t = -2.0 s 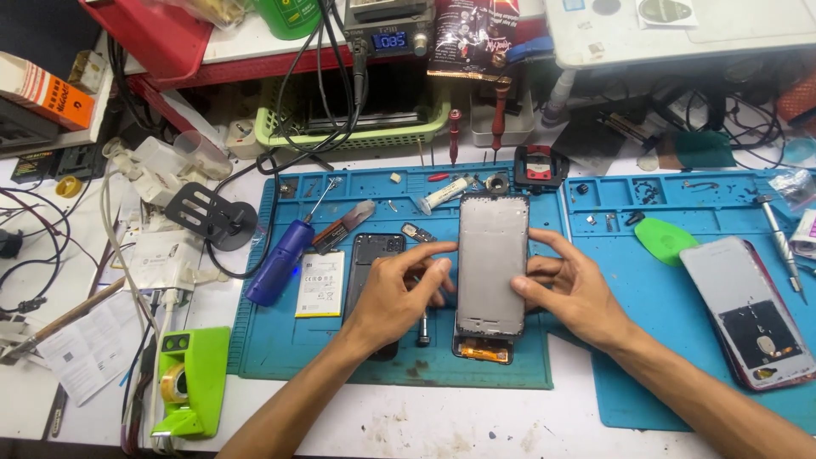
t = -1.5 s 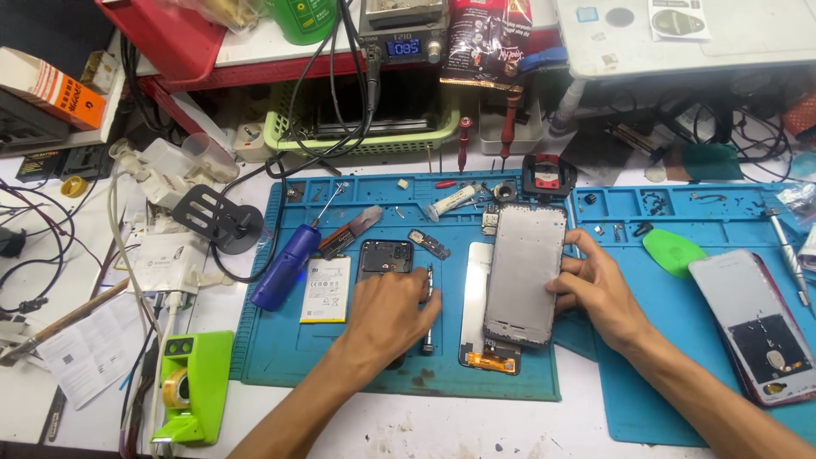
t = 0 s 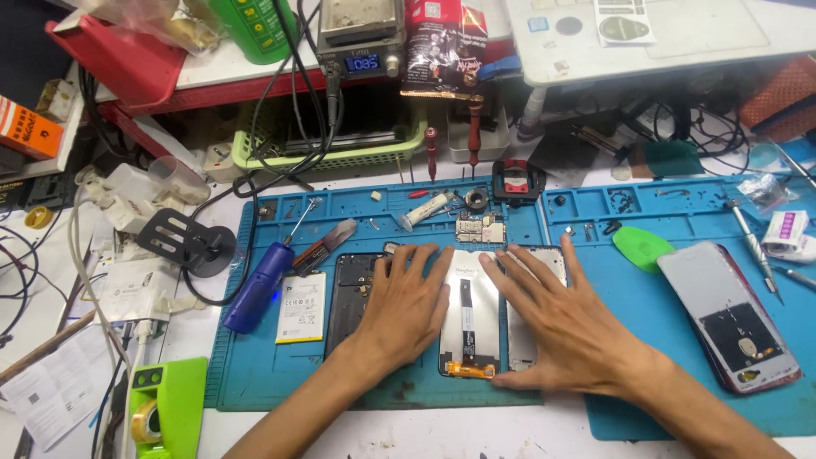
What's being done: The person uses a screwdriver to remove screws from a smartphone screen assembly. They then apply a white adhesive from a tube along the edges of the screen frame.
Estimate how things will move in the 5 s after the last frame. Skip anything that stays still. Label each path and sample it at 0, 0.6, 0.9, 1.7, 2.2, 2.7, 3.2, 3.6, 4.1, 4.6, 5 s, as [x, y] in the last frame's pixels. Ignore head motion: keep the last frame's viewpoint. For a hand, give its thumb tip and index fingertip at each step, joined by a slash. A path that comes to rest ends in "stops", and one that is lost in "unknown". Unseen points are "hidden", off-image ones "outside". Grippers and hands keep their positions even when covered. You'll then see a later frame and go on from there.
phone display panel with orange flex cable: [469, 314] [467, 315] [468, 313] [471, 332] [469, 339] [468, 339] [467, 344] [466, 345] [471, 335] [470, 336] [465, 357]
left hand: [446, 290]/[450, 250] [441, 250]/[440, 251] [421, 254]/[419, 252] [423, 280]/[425, 244] [426, 277]/[423, 296] [422, 288]/[431, 293] [420, 277]/[422, 304] [413, 281]/[420, 306] [416, 277]/[424, 256] [425, 290]/[435, 267] [434, 287]/[423, 305]
right hand: [488, 388]/[479, 260] [489, 387]/[483, 254] [491, 338]/[481, 269] [487, 347]/[486, 291] [482, 355]/[466, 306] [485, 351]/[484, 297] [481, 354]/[459, 312] [482, 356]/[460, 311] [489, 345]/[489, 293] [486, 347]/[479, 297] [479, 364]/[451, 327]

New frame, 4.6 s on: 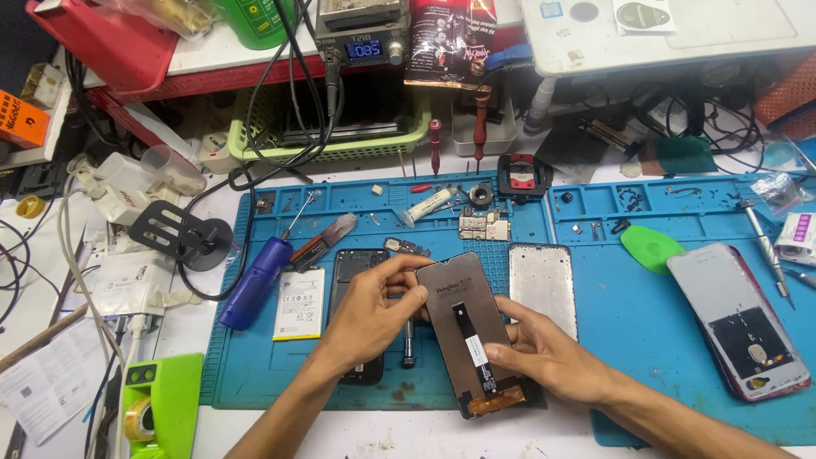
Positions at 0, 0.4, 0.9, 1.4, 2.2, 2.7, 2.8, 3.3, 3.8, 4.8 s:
phone display panel with orange flex cable: [471, 335] [465, 357] [467, 363] [471, 330] [491, 289] [495, 282] [497, 275] [492, 270] [502, 263] [459, 310]
left hand: [425, 288]/[436, 265] [435, 286]/[423, 304] [466, 305]/[441, 298] [469, 310]/[463, 246] [422, 313]/[429, 353] [462, 338]/[483, 294] [447, 334]/[445, 353] [506, 380]/[509, 312] [517, 389]/[514, 325] [336, 230]/[343, 216]
right hand: [487, 348]/[480, 295] [481, 366]/[451, 326] [475, 373]/[466, 315] [492, 319]/[486, 294] [516, 287]/[491, 261] [525, 281]/[502, 252] [526, 279]/[503, 247] [531, 279]/[494, 247] [542, 277]/[504, 244] [491, 328]/[485, 277]

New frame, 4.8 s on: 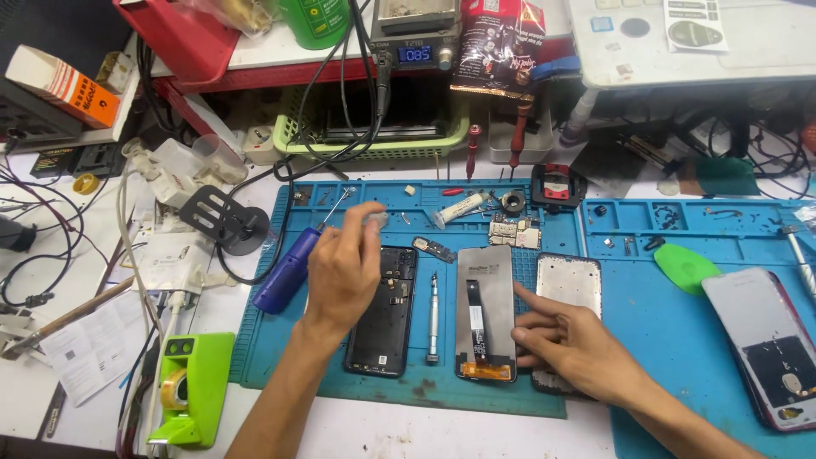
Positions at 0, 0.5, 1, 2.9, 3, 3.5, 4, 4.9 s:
phone display panel with orange flex cable: [486, 314] [497, 289] stops
white and purple adhesive tube: outside outside outside outside outside [613, 300] [502, 319] [466, 328]
left hand: [375, 224]/[383, 212] [472, 299]/[459, 307] [528, 380]/[550, 321] unknown
right hand: [517, 333]/[513, 282] [524, 316]/[512, 283] [574, 305]/[506, 269] outside outside [627, 320]/[618, 287] [522, 342]/[527, 310] [643, 268]/[641, 269]

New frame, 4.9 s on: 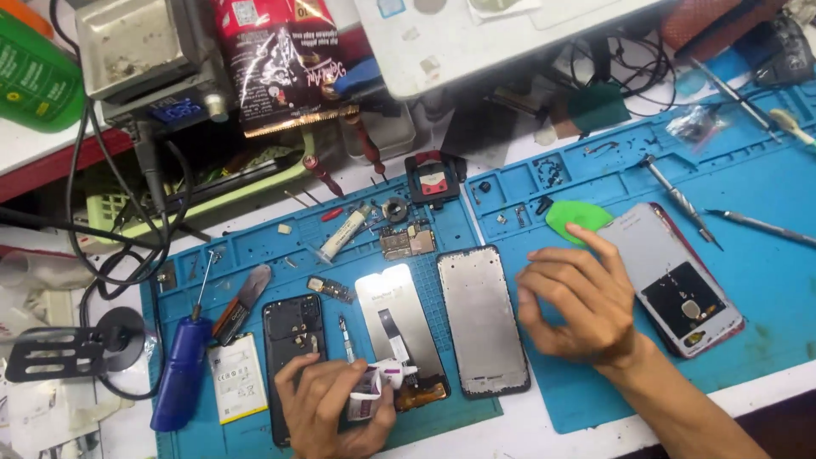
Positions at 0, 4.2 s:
white and purple adhesive tube: [375, 388] [313, 388]
left hand: [386, 385]/[359, 363] [354, 357]/[327, 327]
right hand: [519, 284]/[518, 283] [449, 449]/[442, 436]

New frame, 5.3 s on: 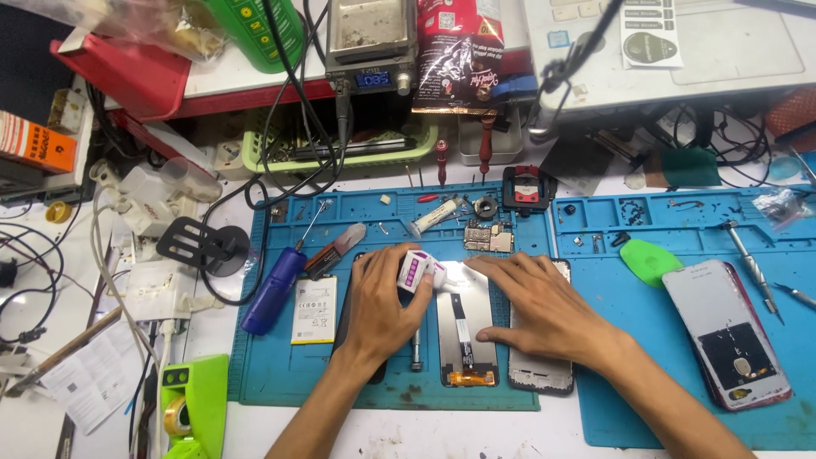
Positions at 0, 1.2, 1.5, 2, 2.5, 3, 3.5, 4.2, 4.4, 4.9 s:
gray phone midframe with black rim: [541, 326] [541, 326] [541, 326] [541, 326] [525, 331] [481, 322] [482, 316] [488, 318] [485, 327] [490, 368]
white and purple adhesive tube: [420, 272] [429, 284] [415, 278] [421, 284] [425, 292] [433, 290] [428, 287] [398, 264] [397, 255] [412, 286]
left hand: [428, 280]/[419, 251] [435, 292]/[427, 266] [424, 285]/[415, 261] [439, 295]/[432, 274] [441, 303]/[439, 283] [443, 302]/[444, 284] [439, 296]/[439, 275] [418, 264]/[422, 264] [415, 255]/[426, 264] [426, 281]/[427, 282]
right hand: [473, 341]/[464, 263] [471, 323]/[471, 281] [466, 347]/[467, 277] [529, 274]/[562, 253] [531, 278]/[540, 253] [518, 260]/[492, 279] [488, 297]/[477, 279] [489, 280]/[469, 272] [498, 270]/[462, 265] [524, 297]/[435, 303]

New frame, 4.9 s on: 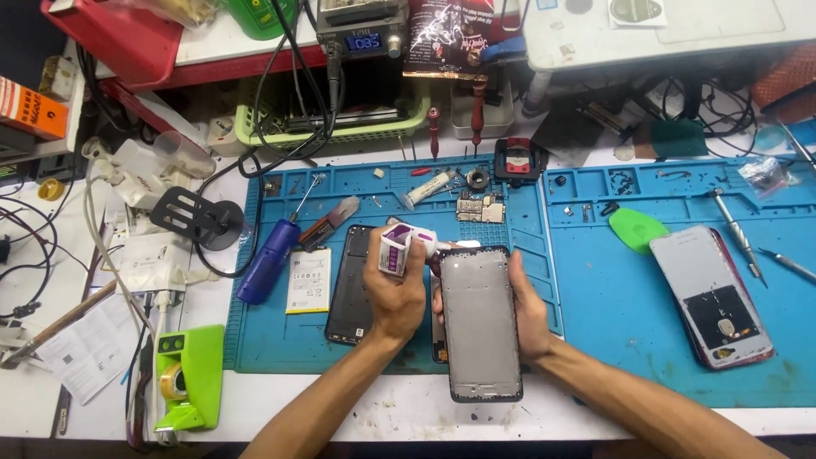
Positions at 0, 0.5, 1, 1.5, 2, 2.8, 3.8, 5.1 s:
white and purple adhesive tube: [404, 247] [411, 259] [415, 256] [418, 256] [418, 255] [420, 259] [417, 262] [417, 266]
left hand: [417, 242]/[419, 244] [423, 250]/[424, 258] [433, 254]/[421, 245] [435, 254]/[424, 244] [430, 246]/[426, 247] stops
right hand: [512, 254]/[427, 265] [510, 252]/[420, 280] [517, 251]/[437, 276] [519, 250]/[438, 284] [509, 248]/[426, 271] [511, 249]/[428, 274] [508, 250]/[428, 283] [508, 252]/[430, 284]

